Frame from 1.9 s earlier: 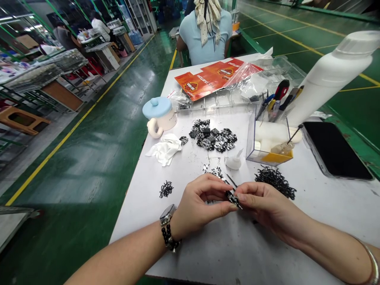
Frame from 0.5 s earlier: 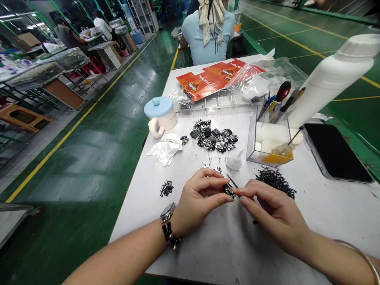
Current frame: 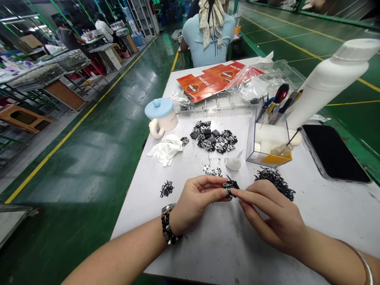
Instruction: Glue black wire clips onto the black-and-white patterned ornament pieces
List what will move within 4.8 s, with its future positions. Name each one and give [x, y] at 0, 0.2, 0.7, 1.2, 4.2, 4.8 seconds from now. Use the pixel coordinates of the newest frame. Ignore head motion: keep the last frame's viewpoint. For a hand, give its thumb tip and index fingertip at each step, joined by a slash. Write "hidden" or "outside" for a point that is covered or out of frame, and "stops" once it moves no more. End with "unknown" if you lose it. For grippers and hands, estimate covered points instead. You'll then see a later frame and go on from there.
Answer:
thin black glue applicator stick: [293, 138] [293, 138] [293, 138] [293, 138] hidden outside
left hand: [229, 192]/[228, 182] [229, 191]/[229, 181] [230, 193]/[224, 184] [228, 192]/[222, 173] [221, 199]/[223, 168] [223, 195]/[219, 165]
right hand: [247, 204]/[233, 191] [246, 201]/[232, 191] [250, 204]/[233, 194] [304, 140]/[313, 123] unknown

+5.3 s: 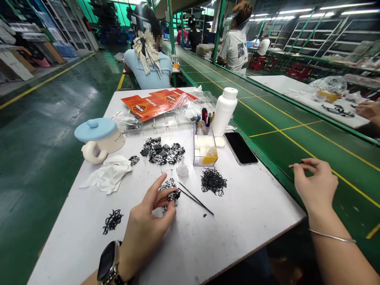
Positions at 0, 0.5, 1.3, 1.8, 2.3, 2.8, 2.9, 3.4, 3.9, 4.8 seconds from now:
black-and-white patterned ornament piece: [173, 195] [172, 194] [172, 194] [171, 195] [173, 194] [172, 194] [173, 194] [173, 194] [172, 192] [165, 189]
thin black glue applicator stick: [287, 167] [286, 166] [284, 165] [286, 165] [305, 163] [297, 168] [296, 169] [293, 173] [294, 170] [296, 164]
left hand: [173, 202]/[165, 175] [172, 200]/[164, 173] [171, 199]/[162, 173] [170, 200]/[162, 173] [170, 200]/[162, 173] [171, 200]/[162, 173] [171, 200]/[162, 173] [172, 200]/[162, 173] [171, 197]/[158, 170] [162, 190]/[148, 166]
right hand: [298, 166]/[304, 161] [296, 161]/[298, 159] [292, 156]/[295, 158] [293, 157]/[295, 158] [307, 157]/[314, 159] [305, 162]/[309, 163] [304, 162]/[308, 163] [305, 165]/[309, 165] [300, 169]/[301, 169] [300, 164]/[298, 165]

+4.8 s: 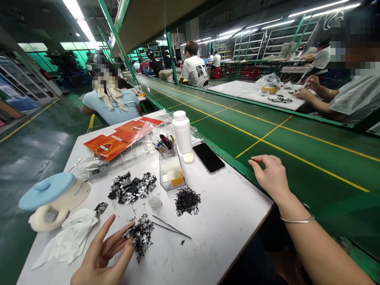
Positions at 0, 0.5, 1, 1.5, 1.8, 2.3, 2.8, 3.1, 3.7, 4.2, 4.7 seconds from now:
black-and-white patterned ornament piece: [134, 234] [132, 234] [137, 241] [132, 237] [129, 240] [133, 239] [137, 237] [132, 242] [134, 248] [148, 252] [153, 256]
thin black glue applicator stick: [249, 162] hidden hidden hidden [267, 161] [283, 213] [246, 201] [196, 164] [183, 170] stops
left hand: [129, 237]/[111, 215] [132, 240]/[117, 218] [134, 246]/[123, 219] [129, 244]/[113, 215] [127, 248]/[113, 217] unknown

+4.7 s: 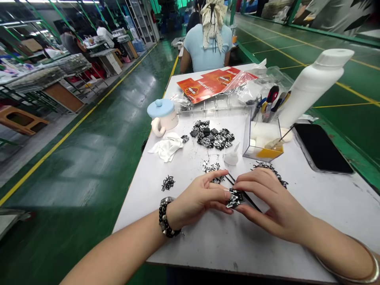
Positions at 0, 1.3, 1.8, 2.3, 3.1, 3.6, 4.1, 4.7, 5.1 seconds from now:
black-and-white patterned ornament piece: [234, 199] [236, 192] [254, 252] hidden hidden hidden hidden [239, 213] [240, 212]
small black wire clip: hidden hidden hidden hidden hidden [173, 183] [176, 181] [248, 205] [247, 204]
left hand: [234, 195]/[229, 173] [233, 196]/[235, 175] outside/[257, 240] outside/[254, 273] unknown
right hand: [239, 203]/[235, 191] [245, 197]/[234, 182] [228, 175]/[239, 177] [175, 185]/[173, 185] [177, 185]/[177, 185] [178, 184]/[176, 184] [180, 181]/[182, 185] [258, 202]/[251, 206] [257, 206]/[248, 207]

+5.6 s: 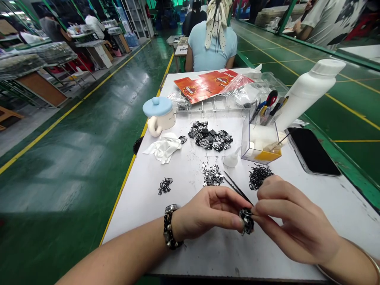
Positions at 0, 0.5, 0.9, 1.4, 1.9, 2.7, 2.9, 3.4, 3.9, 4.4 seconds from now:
black-and-white patterned ornament piece: [246, 220] [248, 222] [248, 224] [250, 228] [251, 231] [249, 229] [249, 229] [252, 236] [253, 242] [252, 233]
left hand: [244, 228]/[248, 207] [245, 235]/[248, 211] [244, 240]/[248, 212] [245, 243]/[250, 215] [246, 245]/[251, 216] [245, 243]/[250, 215] [245, 243]/[250, 215] [247, 255]/[245, 226] [250, 264]/[247, 232] [248, 244]/[249, 222]
right hand: [262, 211]/[254, 215] [266, 221]/[253, 223] [260, 220]/[261, 225] [264, 220]/[260, 227] [263, 223]/[257, 228] [265, 220]/[259, 227] [264, 219]/[258, 226] [256, 237]/[248, 227] [258, 248]/[246, 238] [260, 235]/[239, 219]

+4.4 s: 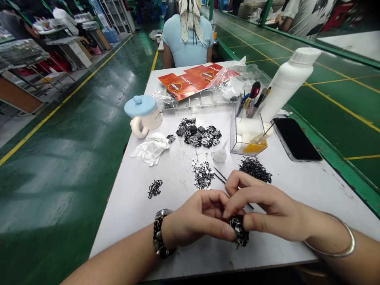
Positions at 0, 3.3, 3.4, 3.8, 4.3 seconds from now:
black-and-white patterned ornament piece: [239, 230] hidden [219, 192] [228, 195] [227, 195]

